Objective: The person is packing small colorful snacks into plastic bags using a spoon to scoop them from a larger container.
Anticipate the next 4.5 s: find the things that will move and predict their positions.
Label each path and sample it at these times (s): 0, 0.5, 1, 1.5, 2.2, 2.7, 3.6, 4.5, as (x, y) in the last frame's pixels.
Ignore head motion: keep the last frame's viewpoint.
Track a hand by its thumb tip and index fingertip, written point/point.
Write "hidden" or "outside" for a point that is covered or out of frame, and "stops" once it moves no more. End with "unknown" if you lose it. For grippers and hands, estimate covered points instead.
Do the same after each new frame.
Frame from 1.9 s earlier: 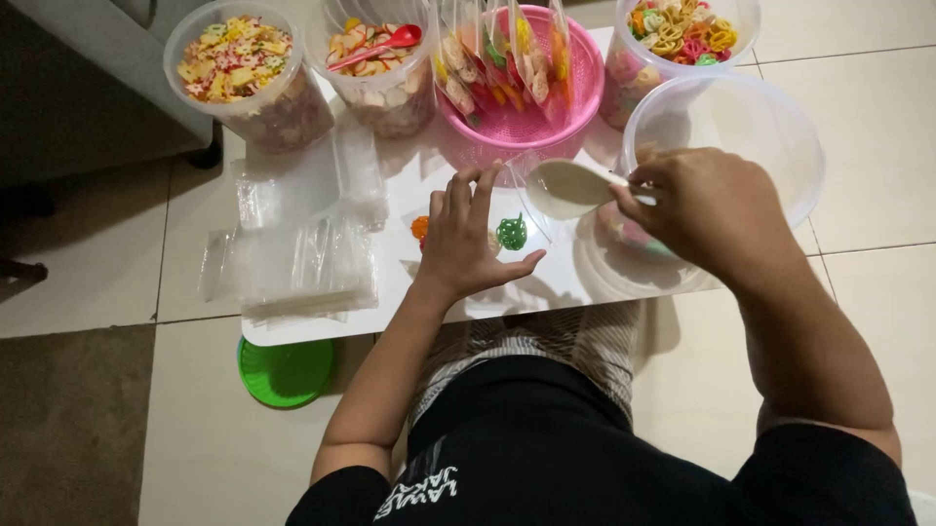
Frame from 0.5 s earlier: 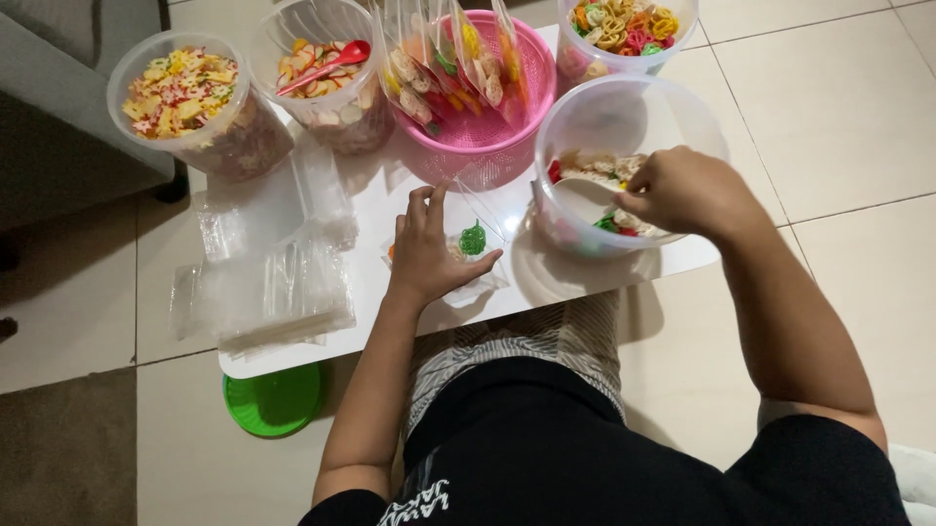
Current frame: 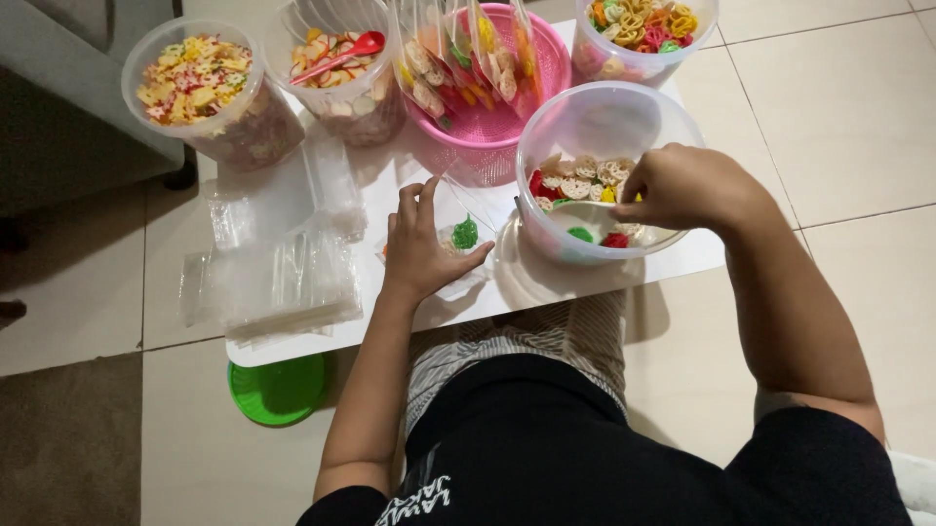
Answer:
white plastic spoon: (611, 215) (614, 187) (587, 139) (543, 153) (586, 188) (602, 206) (570, 167) (598, 198)
green wheel-shaped snack: (581, 235) (555, 201) (518, 156) (469, 234) (455, 229) (457, 228) (475, 238) (453, 234)
red wheel-shaped snack: hidden hidden hidden hidden hidden (564, 223) (509, 186) (433, 240)
right hand: (606, 218)/(626, 215) (629, 189)/(642, 196) (598, 145)/(624, 167) (554, 179)/(570, 167) (597, 195)/(606, 191) (604, 209)/(626, 210) (574, 168)/(603, 186) (596, 204)/(618, 201)

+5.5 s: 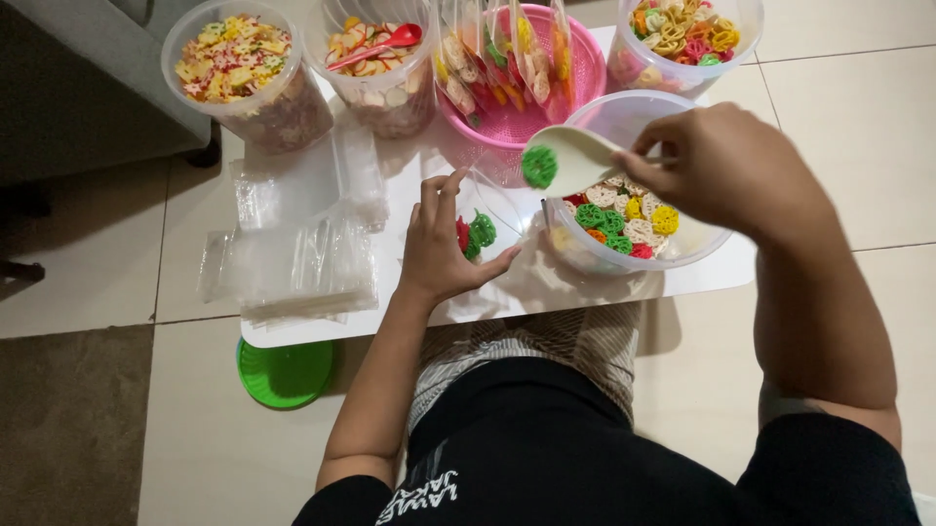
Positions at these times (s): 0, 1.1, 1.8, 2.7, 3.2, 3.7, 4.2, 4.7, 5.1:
white plastic spoon: (603, 158) (599, 191) (736, 210) (711, 193) stops
large clear tub of wheel-shaped snacks: (641, 187) (641, 187) (712, 179) stops
small clear plastic bag of snacks: (468, 240) (456, 244) (456, 239) (468, 225) (469, 231) (469, 228) (478, 225) stops
red wheel-shaped snack: (462, 234) (454, 229) (446, 234) (459, 221) (457, 223) (461, 226) (463, 223) (469, 219) (474, 217)
green wheel-shaped snack: (538, 165) (476, 223) (458, 212) (448, 202) (445, 207) (447, 206) (458, 203) (466, 201) (468, 196)
left hand: (517, 250)/(470, 167) (492, 234)/(456, 177) (451, 196)/(436, 189) (480, 235)/(474, 214) (484, 231)/(477, 220) (466, 217)/(469, 204) (483, 236)/(478, 213) (475, 225)/(474, 202) (466, 214)/(466, 196)
right hand: (618, 164)/(642, 178) (589, 229)/(585, 212) (623, 219)/(644, 156) (475, 241)/(480, 231) (473, 246)/(479, 242) (474, 250)/(479, 242) (471, 246)/(479, 234) (474, 236)/(481, 227) (473, 255)/(476, 230)

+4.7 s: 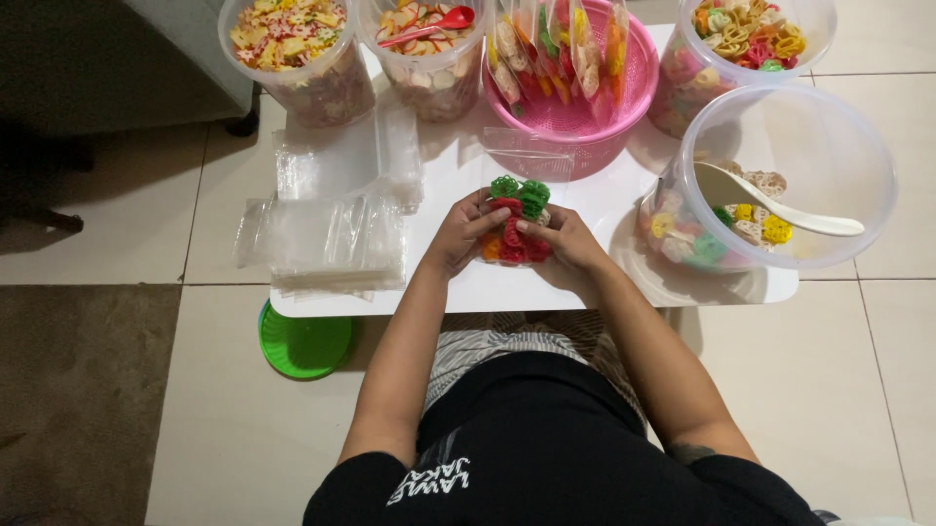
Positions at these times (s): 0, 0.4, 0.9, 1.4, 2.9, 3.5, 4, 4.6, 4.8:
small clear plastic bag of snacks: (518, 213) (517, 212) (514, 198) (506, 197) (503, 209) (505, 210) (507, 218) (509, 232) (509, 238)
red wheel-shaped snack: (506, 207) (511, 206) (508, 192) (493, 199) (485, 203) (484, 204) (487, 216) (490, 229) (492, 233)
green wheel-shaped snack: (505, 188) (506, 184) (497, 171) (487, 180) (489, 187) (489, 188) hidden hidden hidden
left hand: (512, 213)/(512, 190) (502, 202)/(504, 184) (497, 200)/(492, 177) (513, 208)/(509, 194) (501, 202)/(507, 199) (509, 203)/(509, 199) (498, 195)/(509, 187) (495, 190)/(511, 178) (493, 188)/(509, 179)
right hand: (510, 225)/(516, 216) (507, 243)/(511, 219) (507, 237)/(514, 211) (502, 239)/(520, 207) (497, 233)/(504, 224) (502, 229)/(508, 211) (505, 214)/(510, 217) (512, 216)/(511, 197) (520, 203)/(512, 201)

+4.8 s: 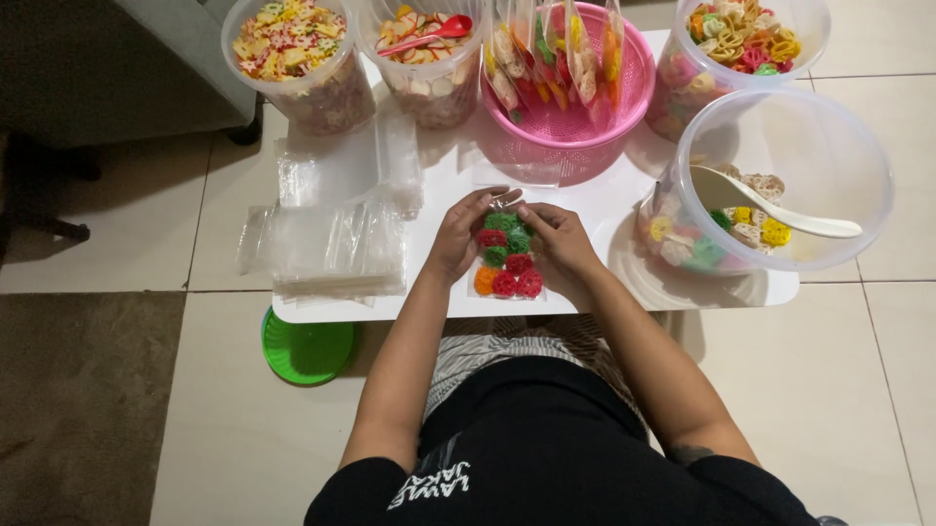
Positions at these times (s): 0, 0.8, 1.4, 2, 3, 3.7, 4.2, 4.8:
white plastic spoon: (760, 203) (760, 203) (760, 203) (756, 185) (720, 198) (709, 192) (742, 172) (623, 197)
large clear tub of wheel-shaped snacks: (766, 188) (766, 188) (766, 188) (766, 188) (752, 197) (733, 195) (741, 193) (741, 193)
beige wheel-shaped snack: hidden hidden hidden hidden hidden (655, 184) (678, 159) (571, 201)
left hand: (493, 193)/(509, 185) (559, 257)/(494, 178) (554, 256)/(523, 176) (554, 256)/(525, 179) (561, 258)/(525, 180) (560, 258)/(526, 179) (555, 250)/(528, 180) (575, 262)/(548, 184)
right hand: (519, 209)/(512, 206) (539, 214)/(536, 225) (762, 169)/(780, 143) (781, 201)/(773, 214) (734, 217)/(742, 227) (722, 201)/(738, 215) (761, 179)/(759, 213) (635, 195)/(679, 235)

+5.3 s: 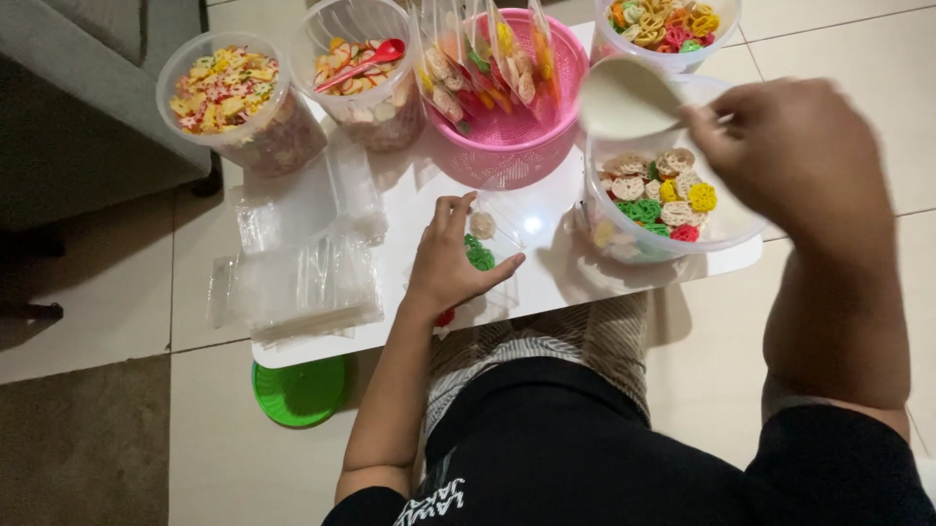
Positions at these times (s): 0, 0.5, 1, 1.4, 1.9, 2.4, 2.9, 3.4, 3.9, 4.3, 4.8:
white plastic spoon: (670, 108) (659, 190) (612, 213) (612, 232) (612, 239) (630, 197) (592, 147) (528, 184) (635, 174) (618, 219) (673, 182)
large clear tub of wheel-shaped snacks: (677, 175) (677, 175) (638, 189) (616, 197) (616, 195) (616, 195) (616, 195) (616, 195) (616, 195) (616, 195) (676, 172)
small clear plastic bag of snacks: (471, 259) (473, 254) (465, 249) (454, 250) (455, 251) (454, 253) (446, 257) (438, 261) (431, 262) (442, 258) (448, 255)
beige wheel-shaped snack: (483, 225) (486, 221) (477, 218) (466, 218) (468, 218) (465, 218) (464, 223) (453, 226) (450, 230) (462, 227) (464, 225)
yellow wheel-shaped snack: hidden hidden hidden (578, 261) (573, 258) (573, 219) (530, 169) (477, 227) (447, 258) (461, 252) (468, 242)
left hand: (521, 258)/(479, 197) (523, 254)/(485, 194) (512, 250)/(471, 193) (501, 249)/(459, 193) (504, 252)/(461, 194) (503, 247)/(459, 191) (505, 255)/(451, 187) (499, 264)/(438, 182) (488, 257)/(431, 188) (500, 251)/(446, 191) (505, 237)/(444, 197)
right hand: (692, 117)/(709, 132) (672, 197)/(685, 206) (622, 223)/(640, 230) (639, 230)/(648, 232) (628, 235)/(634, 237) (646, 199)/(667, 212) (609, 155)/(630, 175) (551, 196)/(567, 192) (654, 186)/(662, 179) (561, 234)/(569, 211) (617, 238)/(623, 219)

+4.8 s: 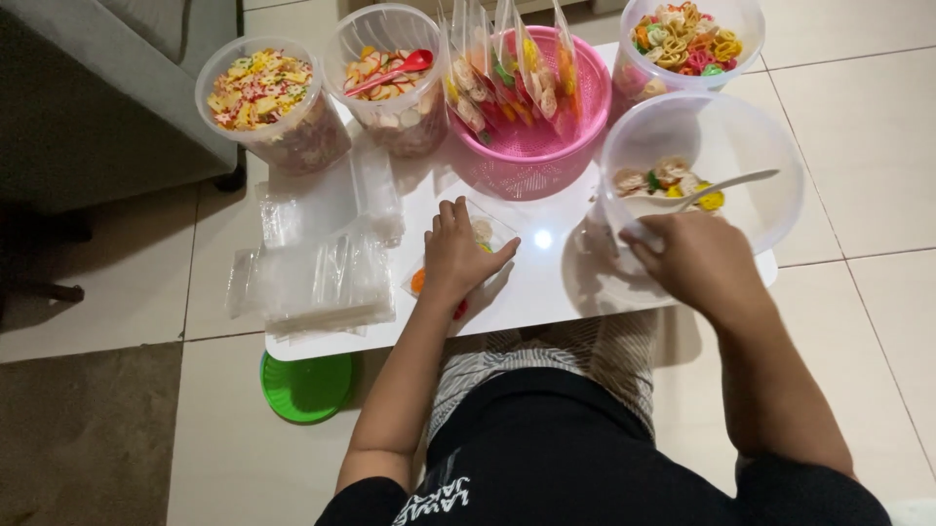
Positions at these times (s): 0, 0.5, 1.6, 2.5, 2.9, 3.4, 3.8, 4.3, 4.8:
white plastic spoon: (690, 197) (717, 191) stops
large clear tub of wheel-shaped snacks: (693, 188) (723, 179) stops
small clear plastic bag of snacks: (464, 257) (473, 258) (484, 254) (482, 251) (483, 253) stops
beige wheel-shaped snack: (481, 229) (478, 223) (478, 215) (476, 203) (466, 215) (461, 221) (461, 225) (471, 216) (473, 213)
yellow wheel-shaped snack: (484, 247) hidden (486, 235) (477, 219) (476, 222) (474, 225) (474, 230) (477, 226) (478, 224)
left hand: (521, 243)/(463, 202) (513, 224)/(451, 198) (480, 238)/(484, 219) (477, 234)/(476, 217) (472, 226)/(471, 211) (479, 229)/(476, 207) (472, 225)/(477, 209) (474, 230)/(479, 212) (473, 229)/(468, 207)
right hand: (632, 249)/(639, 232) (536, 257)/(538, 235) (469, 254)/(471, 242) (473, 239)/(482, 233) (463, 247)/(471, 229) (475, 234)/(473, 231) (469, 246)/(474, 231) stops

